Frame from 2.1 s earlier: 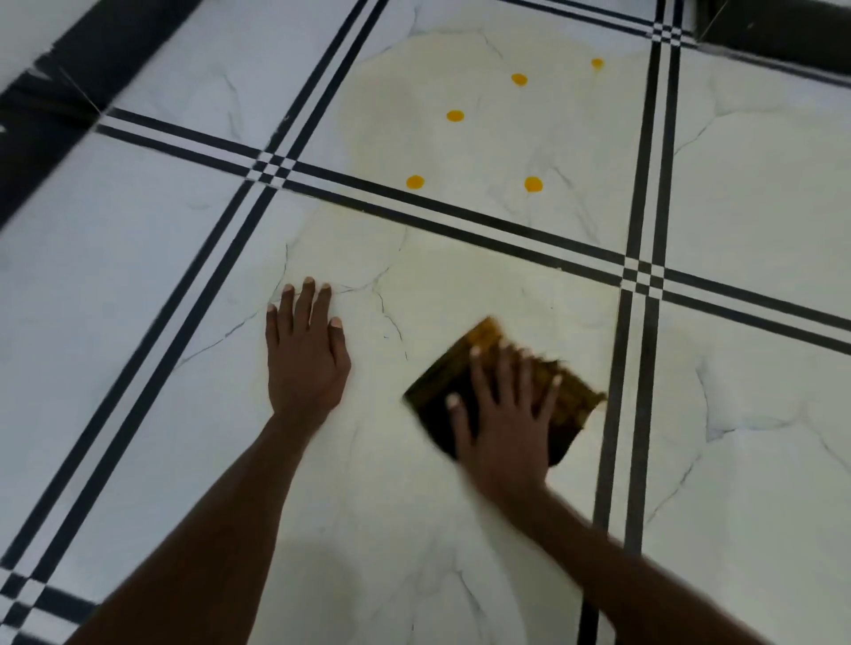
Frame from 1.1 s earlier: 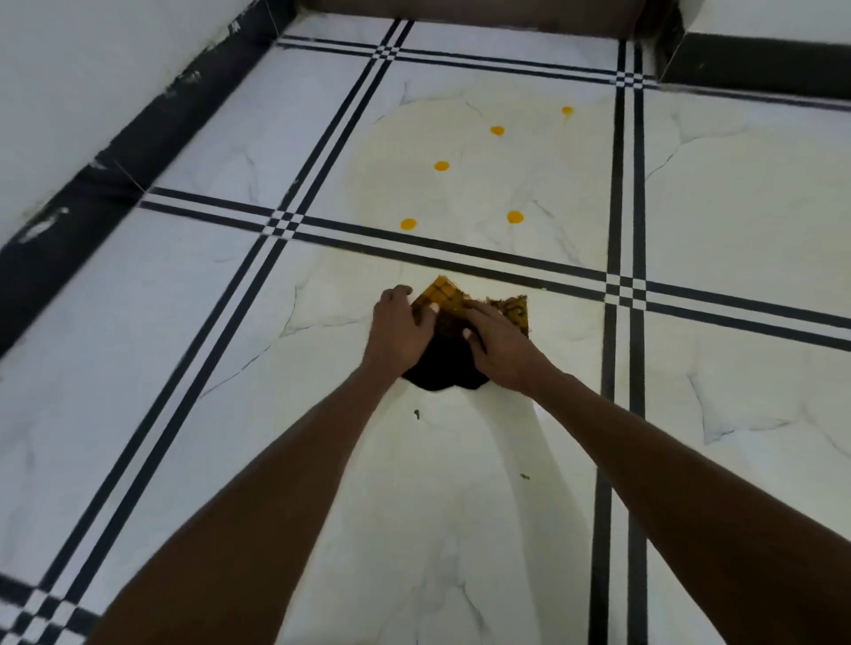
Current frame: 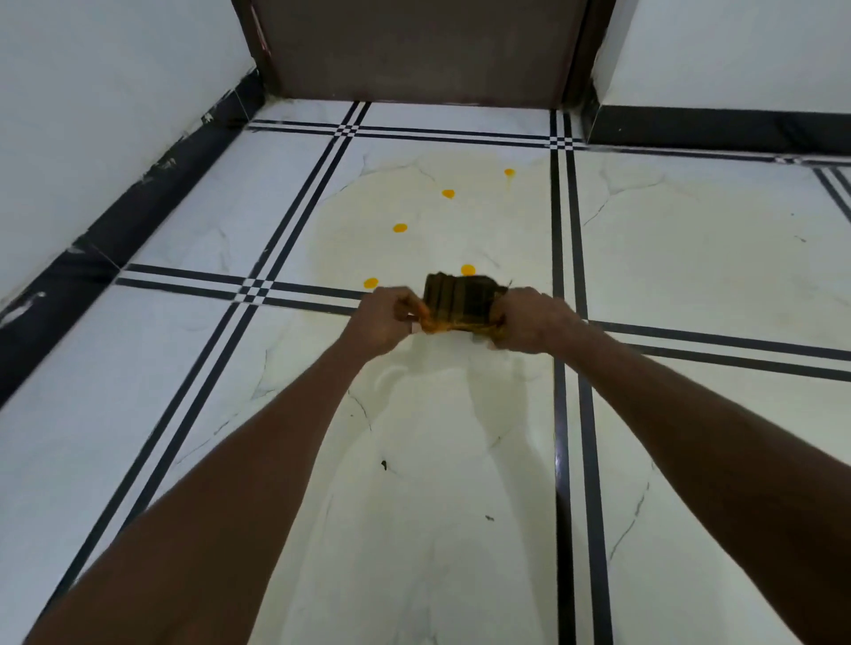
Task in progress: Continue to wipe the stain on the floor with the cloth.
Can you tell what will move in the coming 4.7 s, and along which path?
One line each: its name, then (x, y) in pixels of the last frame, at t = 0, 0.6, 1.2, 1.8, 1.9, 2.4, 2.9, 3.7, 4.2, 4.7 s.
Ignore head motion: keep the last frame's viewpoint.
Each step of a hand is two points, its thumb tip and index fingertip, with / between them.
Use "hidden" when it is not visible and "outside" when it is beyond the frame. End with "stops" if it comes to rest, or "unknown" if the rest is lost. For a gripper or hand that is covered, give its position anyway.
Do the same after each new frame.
yellow and black plaid cloth: (460, 303) (464, 316) (464, 318) (490, 240) (467, 234) (409, 234) (410, 230) (453, 223) (455, 215) (444, 188)
left hand: (417, 329)/(422, 318) (414, 303)/(414, 305) (362, 273)/(359, 276) (364, 242)/(367, 232) (358, 238)/(363, 229) (351, 230)/(359, 227) (349, 228)/(355, 225) (393, 210)/(384, 196) stops
right hand: (492, 343)/(494, 329) (469, 318)/(472, 328) (448, 320)/(455, 296) (472, 237)/(482, 219) (449, 232)/(456, 217) (389, 234)/(396, 217) (389, 232)/(393, 216) (440, 230)/(431, 210) (444, 222)/(435, 205) (431, 192)/(425, 182)

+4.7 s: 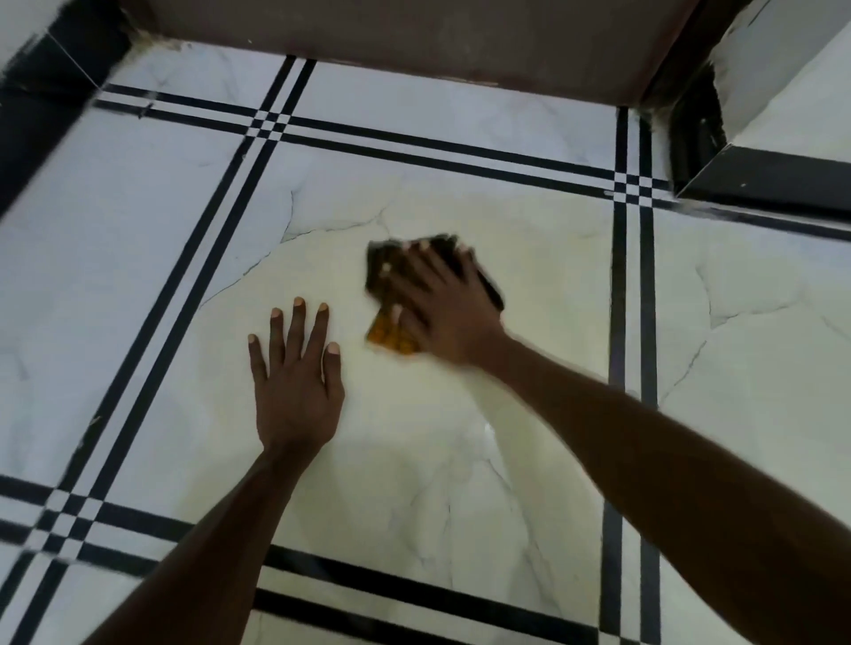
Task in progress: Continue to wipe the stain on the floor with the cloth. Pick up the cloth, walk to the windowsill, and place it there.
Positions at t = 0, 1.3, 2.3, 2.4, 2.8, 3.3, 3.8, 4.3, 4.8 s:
yellow and black plaid cloth: (425, 291) (353, 412) (404, 465) (400, 472) hidden hidden hidden hidden hidden
left hand: (329, 348)/(317, 307) (257, 407)/(262, 365) (379, 394)/(371, 380) (378, 395)/(375, 370) unknown
right hand: (401, 308)/(393, 271) (313, 431)/(317, 377) (466, 383)/(457, 369) (460, 386)/(443, 373) unknown

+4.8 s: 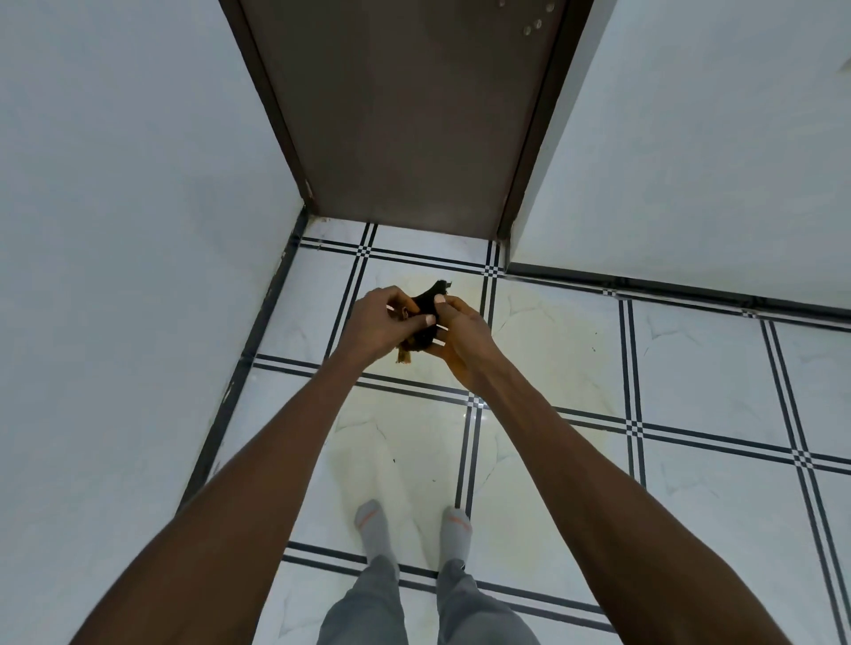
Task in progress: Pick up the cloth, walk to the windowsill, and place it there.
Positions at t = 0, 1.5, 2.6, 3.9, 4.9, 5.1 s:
yellow and black plaid cloth: (424, 319) (453, 322) (416, 293) (422, 308) (426, 296) (442, 264)
left hand: (435, 319)/(415, 313) (452, 289)/(448, 289) (436, 225)/(438, 228) (375, 270)/(378, 284) (400, 279)/(393, 274) (395, 246)/(387, 243)
right hand: (441, 304)/(425, 303) (470, 308)/(467, 299) (441, 303)/(430, 294) (450, 286)/(457, 286) (470, 256)/(469, 258) (488, 225)/(471, 232)

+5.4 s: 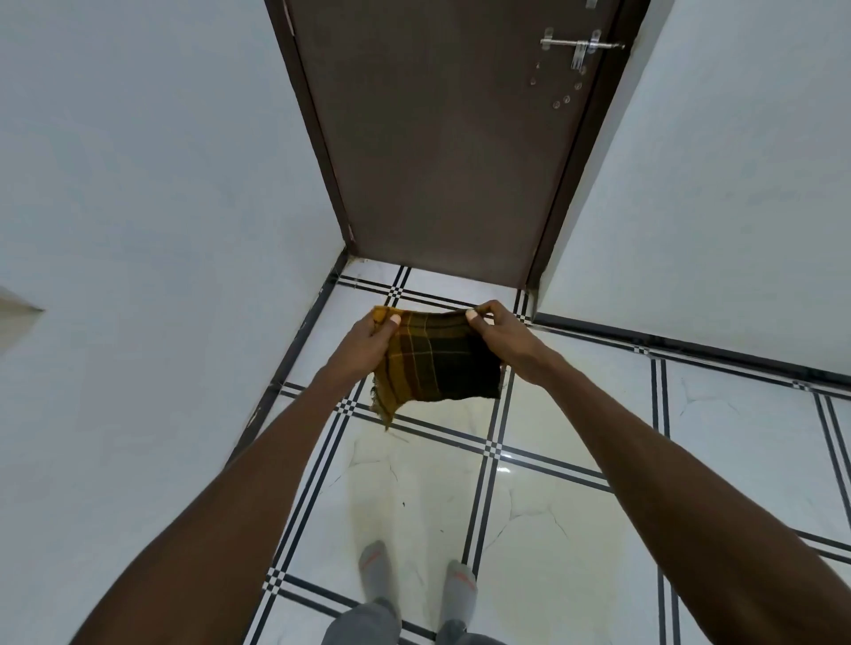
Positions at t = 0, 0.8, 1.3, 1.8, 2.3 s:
yellow and black plaid cloth: (435, 356) (430, 337) (336, 399) outside hidden
left hand: (402, 314)/(402, 324) (394, 332)/(385, 329) (263, 389)/(285, 393) outside unknown
right hand: (466, 310)/(466, 316) (451, 334)/(454, 329) (345, 379)/(342, 373) outside unknown

